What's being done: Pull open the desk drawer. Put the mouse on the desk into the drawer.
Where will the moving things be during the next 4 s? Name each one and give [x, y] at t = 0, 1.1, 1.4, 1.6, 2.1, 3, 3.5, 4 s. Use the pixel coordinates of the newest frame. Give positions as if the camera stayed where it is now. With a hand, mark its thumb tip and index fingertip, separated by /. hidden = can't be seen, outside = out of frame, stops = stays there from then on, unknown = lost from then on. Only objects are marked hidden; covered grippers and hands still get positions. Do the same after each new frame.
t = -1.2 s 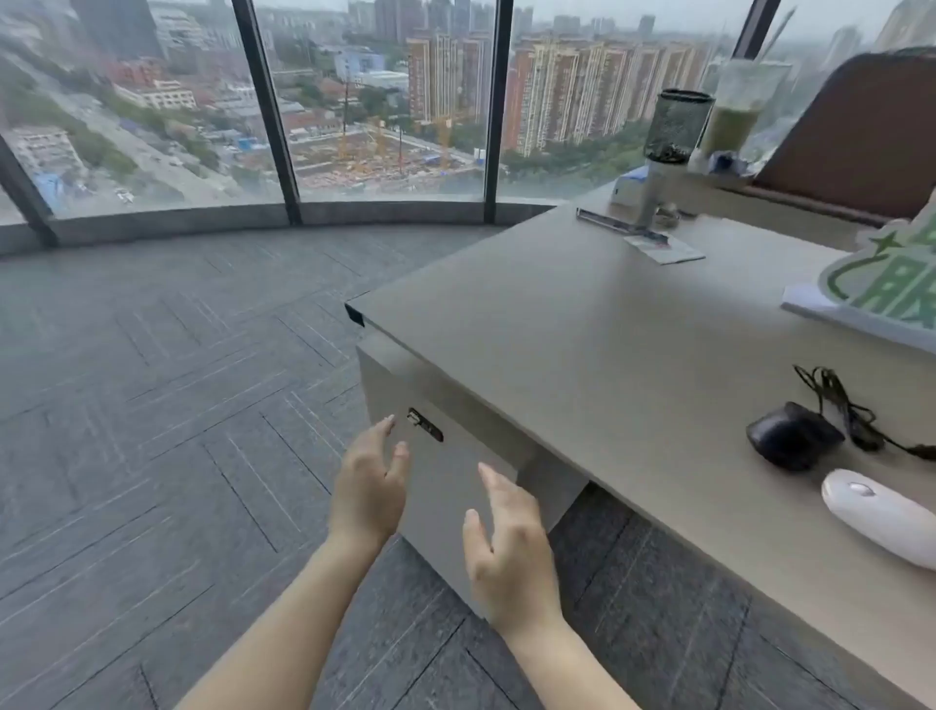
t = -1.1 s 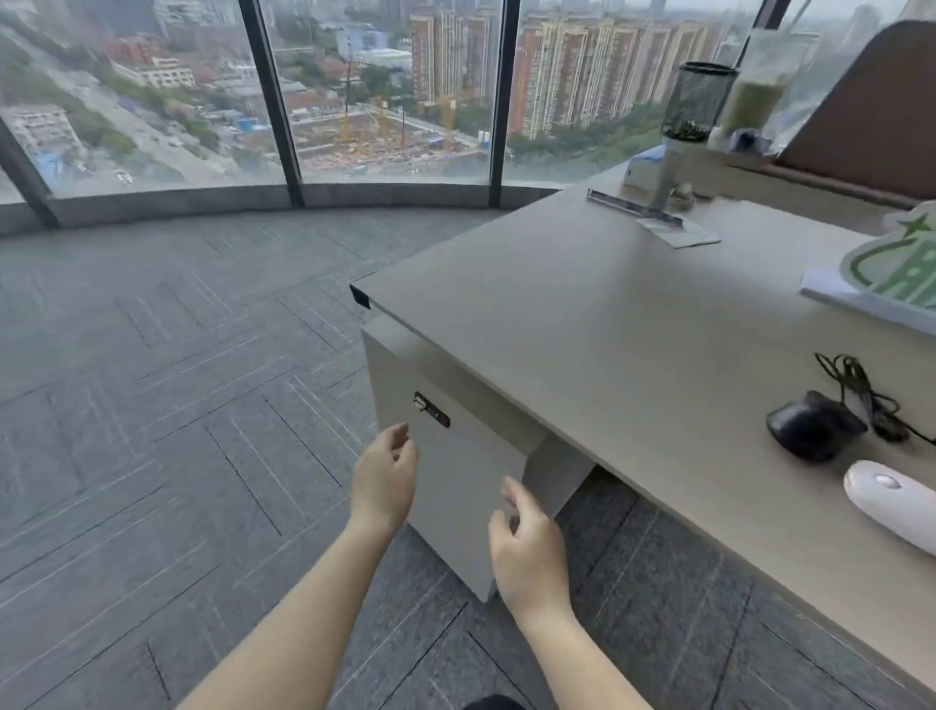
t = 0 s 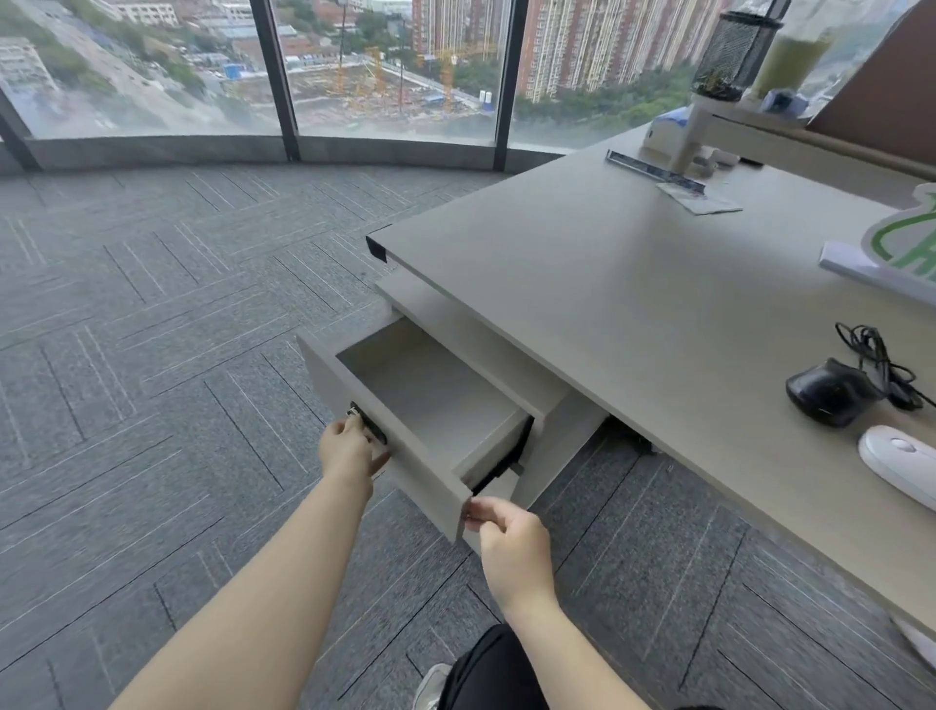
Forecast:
beige desk drawer: [414, 410] [343, 418] stops
small black wired mouse: [832, 392] [832, 392] [832, 392] [848, 389] [795, 353] [343, 374] [350, 437] [338, 447]
white wireless mouse: [901, 464] [901, 464] [901, 464] [902, 466] outside [418, 410] [422, 439] hidden
left hand: [360, 421]/[366, 422] [437, 393]/[446, 380] [810, 399]/[796, 364] [871, 415]/[842, 355] [823, 380]/[786, 342] [360, 395]/[339, 369] [364, 448]/[329, 436] [470, 337]/[471, 326]
right hand: [489, 531]/[459, 506] [701, 470]/[675, 435] [925, 484]/outside [900, 489]/[914, 436] outside [403, 422]/[427, 389] [425, 461]/[435, 418] [549, 398]/[527, 377]

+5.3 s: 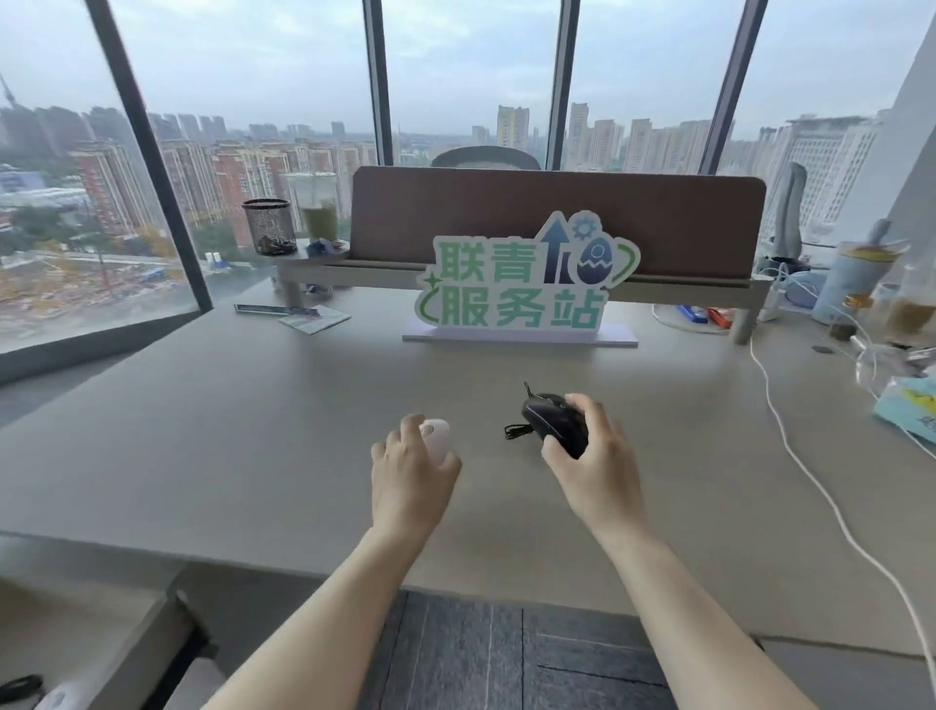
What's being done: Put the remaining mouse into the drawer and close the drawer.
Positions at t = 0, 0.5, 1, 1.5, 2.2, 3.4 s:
beige desk drawer: [73, 644] [73, 644] [73, 644] [73, 644] outside outside
white wireless mouse: [434, 439] outside outside outside outside hidden
long black wired mouse: [557, 422] [14, 536] outside outside outside hidden
left hand: [444, 451]/[418, 418] outside outside outside outside outside
right hand: [549, 440]/[563, 399] [31, 553]/[42, 480] outside outside outside outside/[163, 639]

